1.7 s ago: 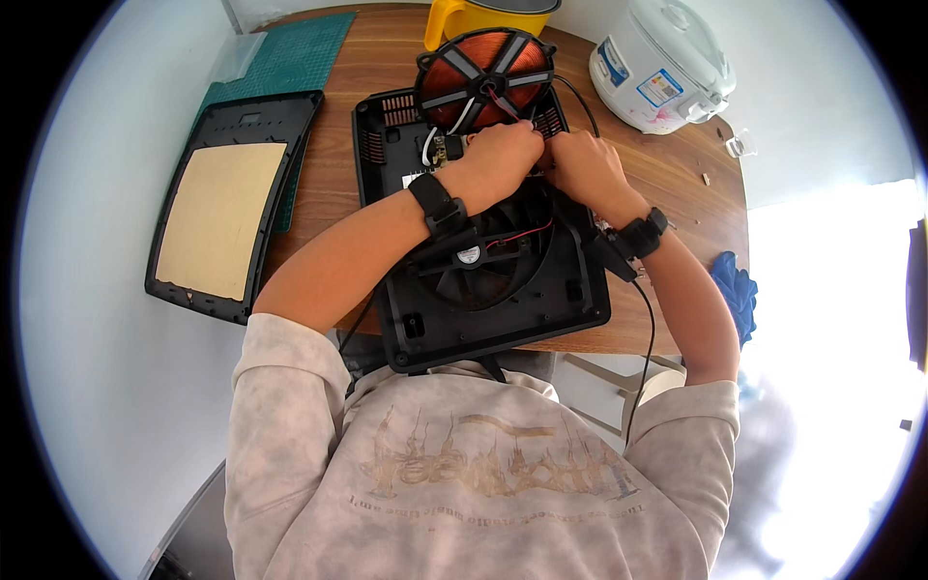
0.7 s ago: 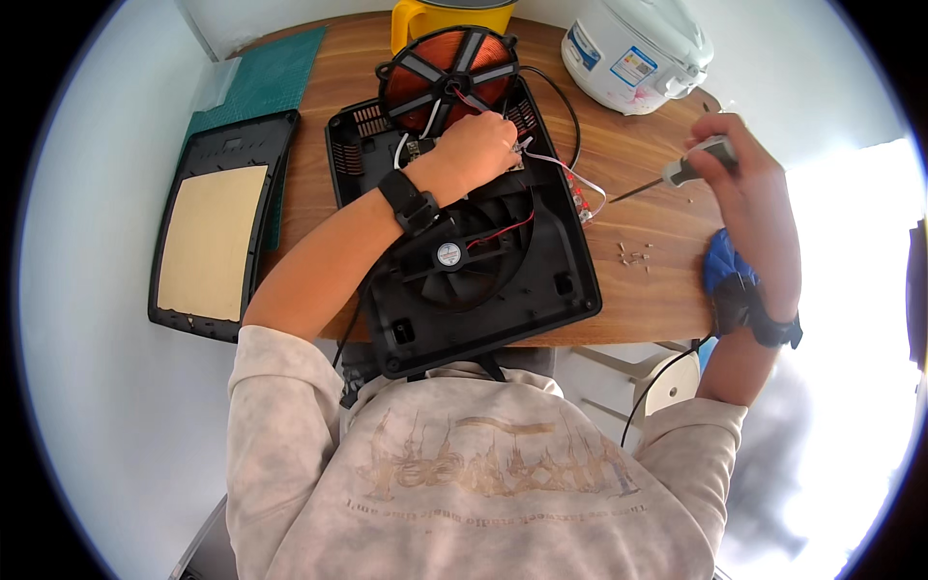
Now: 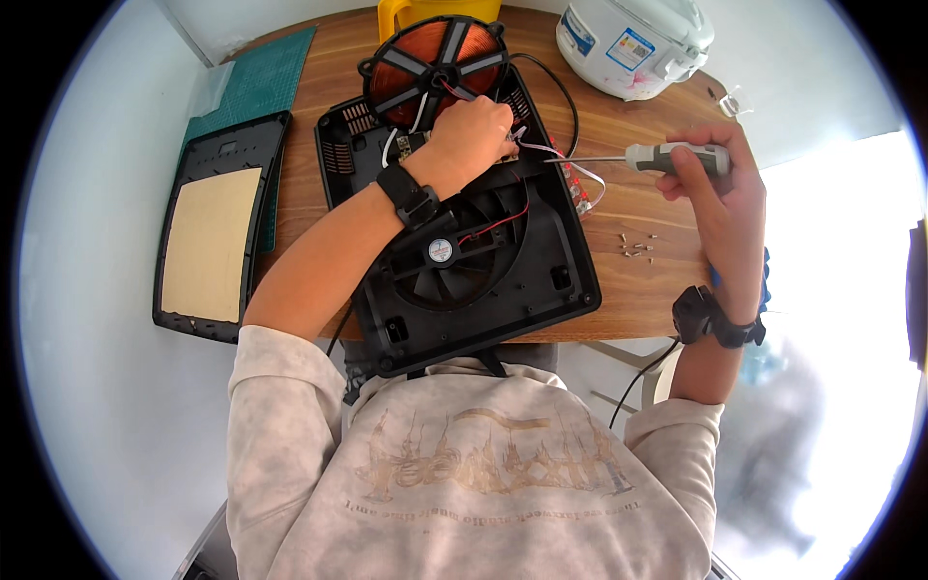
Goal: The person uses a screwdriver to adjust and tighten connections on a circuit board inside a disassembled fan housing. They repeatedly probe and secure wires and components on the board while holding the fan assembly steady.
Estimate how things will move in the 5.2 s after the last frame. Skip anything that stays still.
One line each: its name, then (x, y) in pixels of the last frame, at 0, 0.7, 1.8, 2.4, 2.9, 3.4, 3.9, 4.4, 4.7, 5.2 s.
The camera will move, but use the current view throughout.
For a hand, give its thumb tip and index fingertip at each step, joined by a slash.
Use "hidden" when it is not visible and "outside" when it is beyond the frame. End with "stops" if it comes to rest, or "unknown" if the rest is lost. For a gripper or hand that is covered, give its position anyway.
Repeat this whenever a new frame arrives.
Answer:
gray-and-white screwdriver: (647, 158) (586, 155) (557, 145) (525, 114) (528, 106) (544, 114) (610, 141) (604, 148) (601, 155) (599, 154)
left hand: (513, 152)/(488, 138) (514, 152)/(488, 135) (513, 149)/(491, 133) (507, 148)/(499, 132) (504, 149)/(496, 134) (508, 158)/(505, 152) stops
right hand: (677, 147)/(682, 138) (606, 168)/(609, 145) (581, 154)/(574, 130) (519, 125)/(512, 99) (507, 86)/(517, 66) (530, 109)/(550, 74) (617, 133)/(646, 122) (613, 147)/(637, 133) (613, 155)/(635, 140) (610, 150)/(631, 137)

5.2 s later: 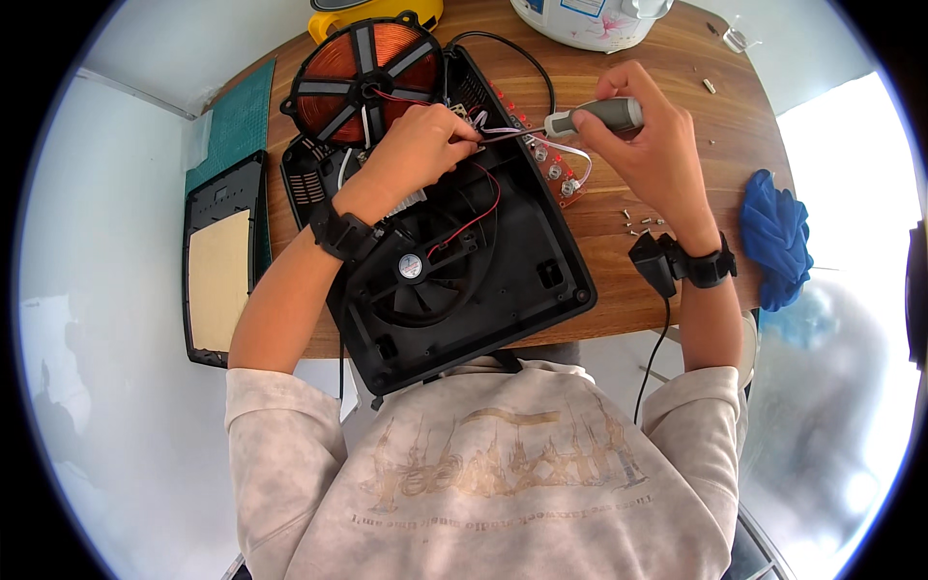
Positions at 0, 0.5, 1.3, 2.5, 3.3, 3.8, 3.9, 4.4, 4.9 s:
gray-and-white screwdriver: (564, 125) (560, 126) (491, 112) (526, 145) (467, 120) (427, 107) (428, 102) (441, 92) (448, 112)
left hand: (472, 146)/(479, 142) (471, 148)/(477, 143) (474, 144)/(475, 146) (478, 141)/(487, 137) (482, 141)/(491, 134) (482, 144)/(488, 143) (481, 145)/(487, 144) (492, 142)/(482, 145) (487, 140)/(483, 145)
right hand: (576, 117)/(599, 95) (571, 123)/(598, 98) (492, 106)/(499, 77) (561, 166)/(544, 140) (448, 114)/(444, 92) (404, 112)/(392, 74) (403, 124)/(400, 77) (411, 89)/(445, 58) (426, 98)/(419, 74)

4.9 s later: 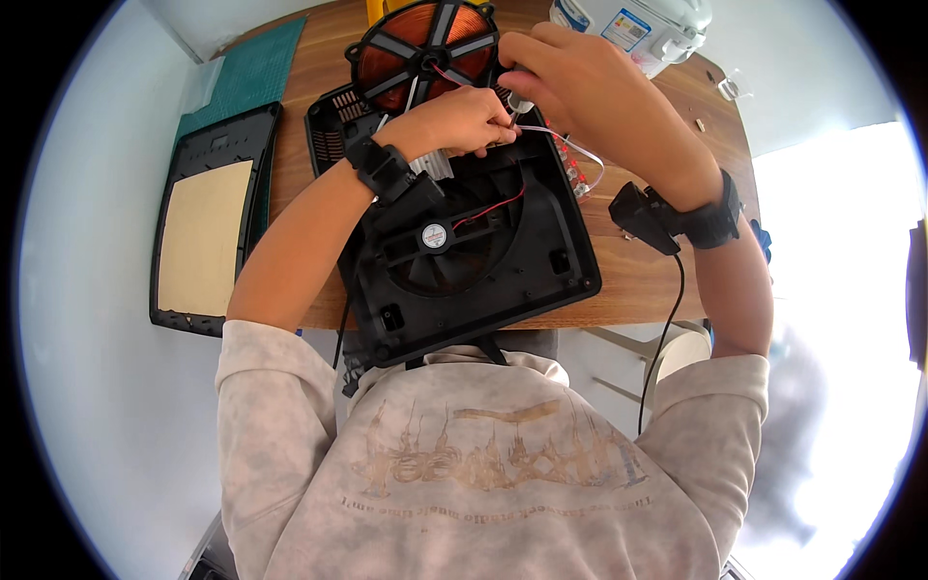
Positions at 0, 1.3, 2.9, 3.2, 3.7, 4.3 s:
gray-and-white screwdriver: (521, 99) (525, 91) (531, 95) (526, 97) (562, 107) (586, 129)
left hand: (513, 136)/(504, 141) (547, 124)/(532, 109) (532, 123)/(535, 114) (523, 126)/(561, 110) (492, 146)/(495, 122) (484, 146)/(491, 128)
right hand: (506, 82)/(504, 59) (478, 66)/(555, 61) (531, 83)/(533, 63) (500, 81)/(545, 68) (560, 104)/(573, 84) (596, 135)/(599, 117)

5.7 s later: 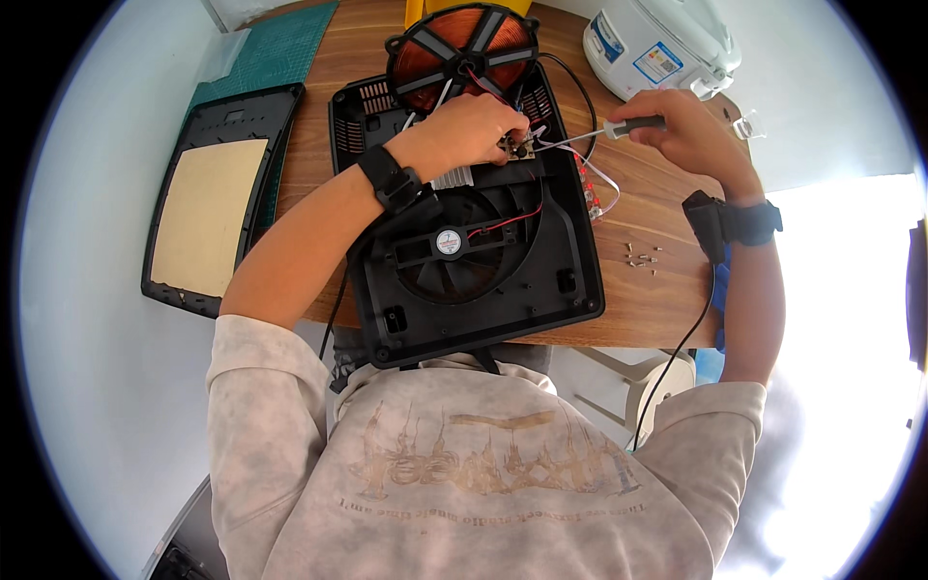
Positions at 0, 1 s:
gray-and-white screwdriver: (616, 129) (567, 169)
right hand: (635, 134)/(615, 119) (571, 187)/(586, 184)

